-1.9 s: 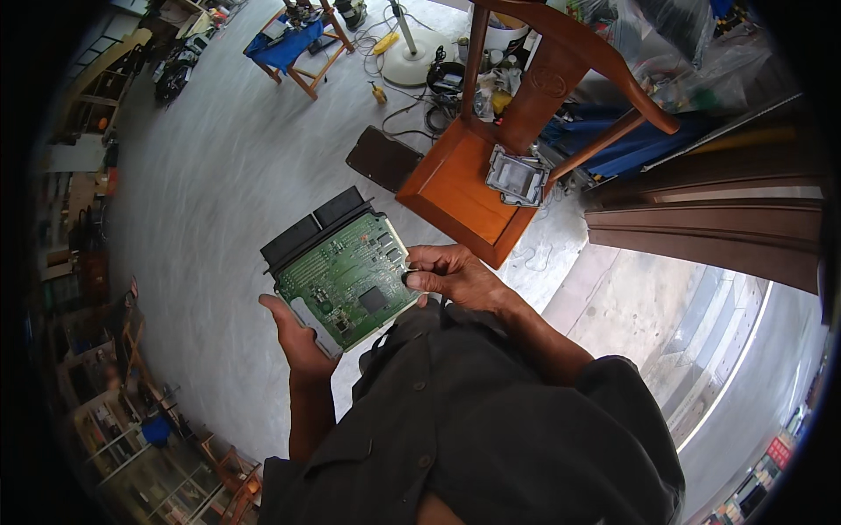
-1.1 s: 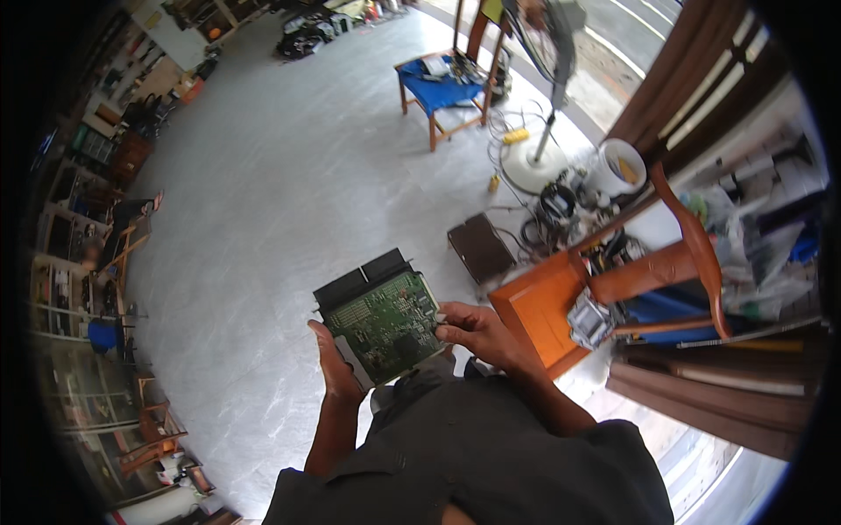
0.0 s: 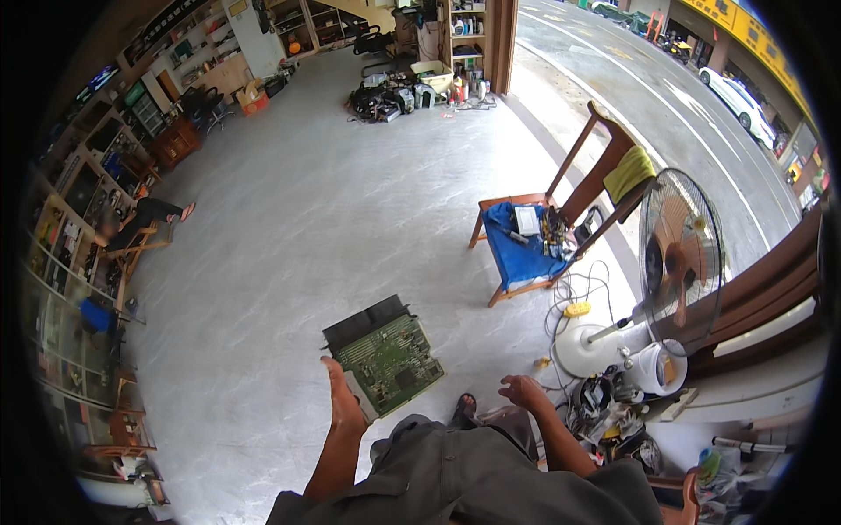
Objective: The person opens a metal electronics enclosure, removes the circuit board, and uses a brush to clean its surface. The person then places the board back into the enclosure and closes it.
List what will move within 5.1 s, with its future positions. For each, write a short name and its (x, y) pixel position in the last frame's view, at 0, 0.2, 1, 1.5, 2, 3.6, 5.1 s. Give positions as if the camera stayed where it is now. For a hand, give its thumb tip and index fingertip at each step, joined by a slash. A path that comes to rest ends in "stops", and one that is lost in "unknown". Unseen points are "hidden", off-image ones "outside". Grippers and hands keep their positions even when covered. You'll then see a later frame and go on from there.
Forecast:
green circuit board with black connectors: (384, 357) (373, 328) (386, 154) (407, 96) (421, 67) (433, 38) (455, 25)
left hand: (321, 360)/(361, 343) (316, 327)/(347, 312) (347, 146)/(369, 151) (374, 87)/(390, 94) (395, 60)/(408, 66) (416, 33)/(423, 39) (440, 19)/(447, 28)
right hand: (499, 392)/(502, 382) (483, 344)/(484, 336) (493, 314)/(493, 315) (501, 177)/(500, 182) (496, 152)/(498, 157) (463, 12)/(467, 13) (478, 5)/(477, 7)

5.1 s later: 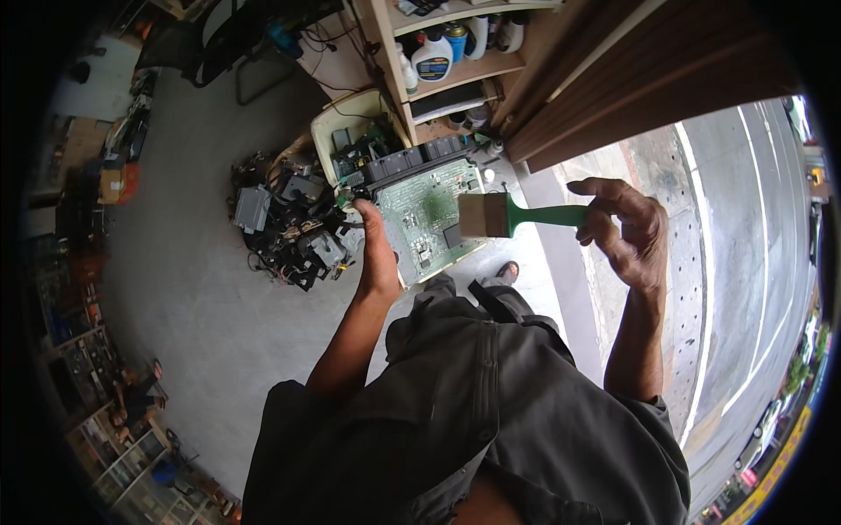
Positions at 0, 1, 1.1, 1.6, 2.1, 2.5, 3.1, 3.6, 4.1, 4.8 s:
green circuit board with black connectors: (428, 210) (594, 231) (605, 237) (596, 214) (603, 224) (611, 209) (607, 216) (602, 219) (609, 224) (602, 224)
green-handled paintbrush: (526, 215) (699, 275) (685, 278) (646, 280) (674, 263) (683, 290) (676, 274) (689, 275) (696, 261) (654, 286)
left hand: (349, 208)/(390, 185) (555, 196)/(554, 178) (575, 198)/(563, 173) (560, 190)/(562, 179) (563, 190)/(566, 176) (572, 170)/(564, 149) (559, 182)/(586, 177) (555, 188)/(571, 176) (569, 191)/(585, 183) (563, 192)/(574, 180)
right hand: (594, 216)/(577, 194) (695, 272)/(695, 264) (686, 280)/(684, 269) (652, 287)/(650, 274) (671, 281)/(682, 253) (680, 296)/(688, 280) (677, 272)/(682, 269) (691, 272)/(690, 263) (698, 256)/(695, 247) (661, 287)/(655, 285)

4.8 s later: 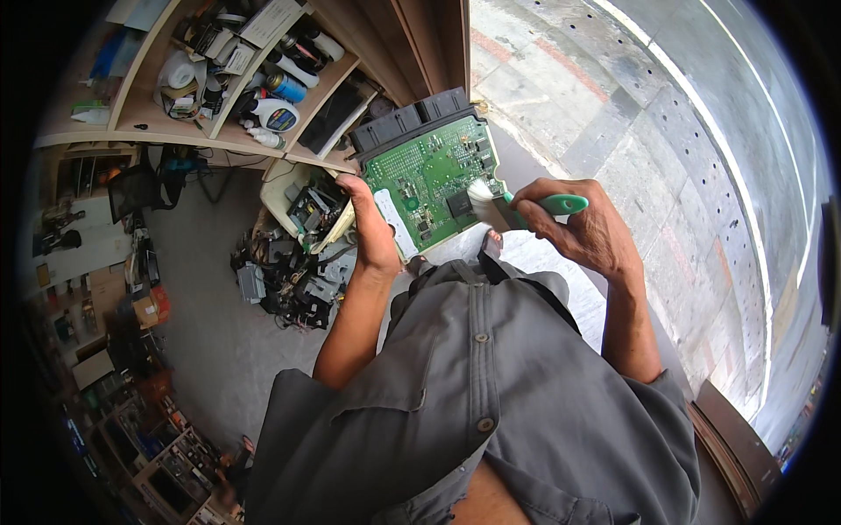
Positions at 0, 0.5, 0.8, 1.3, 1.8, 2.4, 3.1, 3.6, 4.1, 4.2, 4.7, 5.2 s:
green circuit board with black connectors: (430, 173) (424, 169) (418, 164) (415, 166) (425, 178) (424, 178) (429, 179) (427, 183) (430, 191) (419, 188) (374, 196) (306, 236)
green-handled paintbrush: (526, 207) (489, 243) (494, 215) (535, 187) (446, 266) (469, 250) (506, 250) (515, 191) (528, 164) (523, 174) (424, 282) (401, 158)
left hand: (331, 183)/(380, 150) (336, 187)/(361, 157) (323, 193)/(360, 155) (324, 201)/(359, 159) (344, 206)/(399, 168) (324, 210)/(377, 170) (334, 202)/(370, 166) (331, 205)/(361, 166) (328, 217)/(366, 170) (321, 216)/(364, 170) (292, 240)/(340, 186) (255, 285)/(281, 238)
right hand: (524, 205)/(523, 207) (486, 259)/(480, 240) (493, 221)/(487, 209) (529, 194)/(523, 182) (436, 283)/(427, 264) (470, 255)/(462, 249) (495, 253)/(491, 246) (508, 198)/(504, 187) (518, 170)/(512, 153) (515, 180)/(511, 163) (423, 289)/(413, 283) (401, 156)/(401, 153)

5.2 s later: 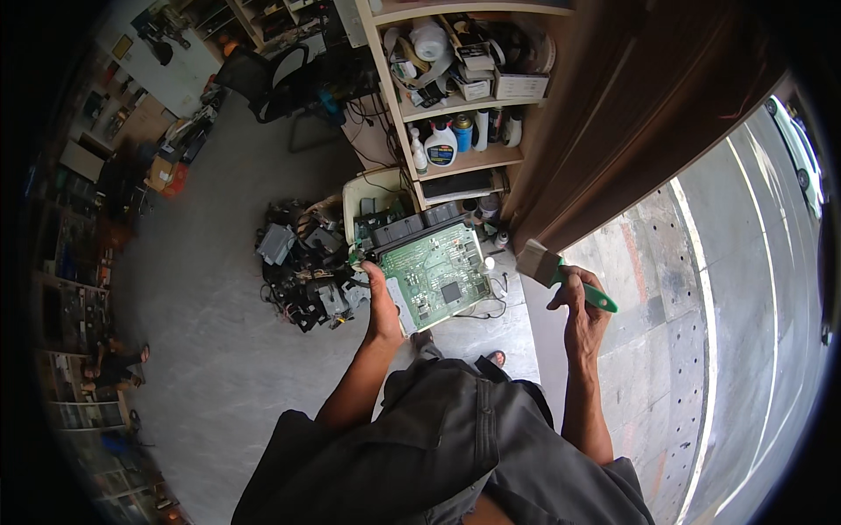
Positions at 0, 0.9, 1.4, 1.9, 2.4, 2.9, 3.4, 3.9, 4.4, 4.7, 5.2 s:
green circuit board with black connectors: (431, 266) (332, 309) (348, 336) (355, 322) (323, 430) outside outside outside outside outside outside
green-handled paintbrush: (566, 276) (431, 59) (402, 58) hidden hidden hidden hidden hidden hidden hidden hidden
left hand: (360, 268)/(400, 248) (279, 329)/(312, 301) (300, 368)/(326, 329) (297, 370)/(326, 322) (300, 481)/(312, 428) outside outside outside outside outside outside
right hand: (573, 276)/(563, 271) (436, 65)/(440, 57) (410, 70)/(408, 69) (434, 259)/(432, 267) (313, 388)/(313, 383) (311, 514)/(304, 506) outside outside outside outside outside

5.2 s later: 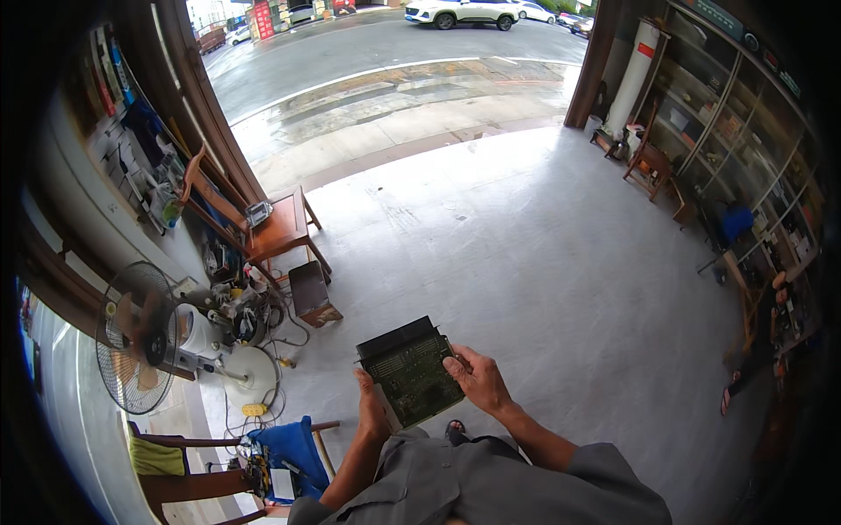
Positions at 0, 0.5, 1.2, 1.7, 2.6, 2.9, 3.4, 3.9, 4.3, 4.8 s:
green circuit board with black connectors: (413, 373) (362, 247) (338, 170) (317, 172) (308, 184) (317, 187) (326, 197) (320, 188) (329, 185) (319, 199)
small dark wooden stool: (311, 293) (311, 293) (311, 293) (311, 293) (311, 293) (311, 293) (334, 294) (432, 271) (410, 205) hidden
left hand: (355, 368)/(395, 354) (319, 243)/(353, 245) (303, 172)/(326, 172) (289, 177)/(306, 178) (321, 241)/(331, 245) (315, 271)/(301, 283) (331, 289)/(325, 298) (429, 250)/(428, 253) (422, 223)/(425, 224) (412, 231)/(414, 233)
right hand: (446, 360)/(447, 349) (387, 233)/(391, 231) (354, 153)/(352, 163) (321, 157)/(325, 169) (295, 179)/(305, 177) (305, 183)/(313, 178) (317, 194)/(322, 187) (309, 187)/(314, 179) (318, 185)/(325, 178) (314, 197)/(320, 194)

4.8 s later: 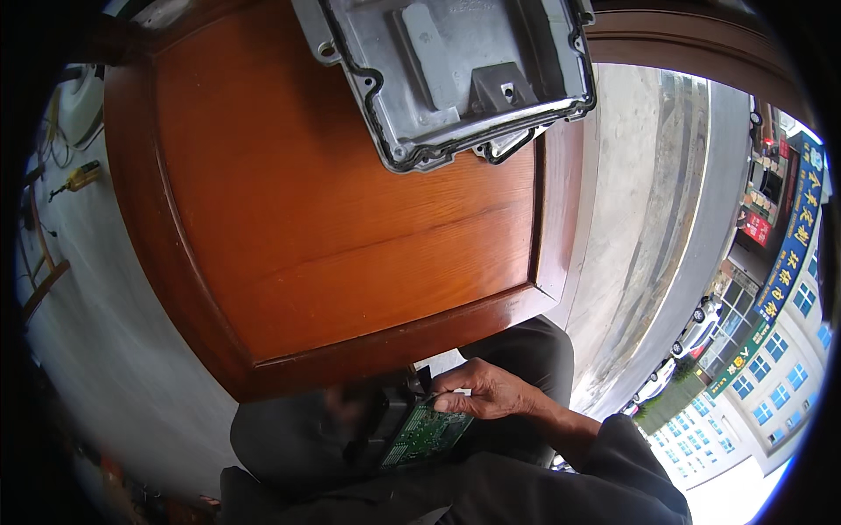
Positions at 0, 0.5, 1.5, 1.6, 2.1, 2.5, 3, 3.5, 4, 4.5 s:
green circuit board with black connectors: (414, 425) (408, 421) (492, 339) (489, 348) (486, 461) (439, 377) (104, 290) (88, 327) (83, 321) (70, 270)
silver metal enclosure halves: (453, 66) (453, 66) (453, 66) (453, 66) (453, 66) (453, 66) (453, 66) (438, 3) (432, 7) (457, 17)
left hand: (354, 406)/(353, 402) (308, 299)/(310, 294) (178, 384)/(170, 360) (177, 407)/(166, 378) outside/(400, 482) (344, 518)/(358, 384) unknown
right hand: (437, 408)/(446, 406) (422, 399)/(425, 383) (595, 331)/(553, 312) (597, 340)/(555, 320) (624, 401)/(569, 373) (605, 311)/(524, 282) (561, 280)/(474, 212) (549, 46)/(566, 31) (532, 45)/(567, 28) (614, 111)/(591, 70)

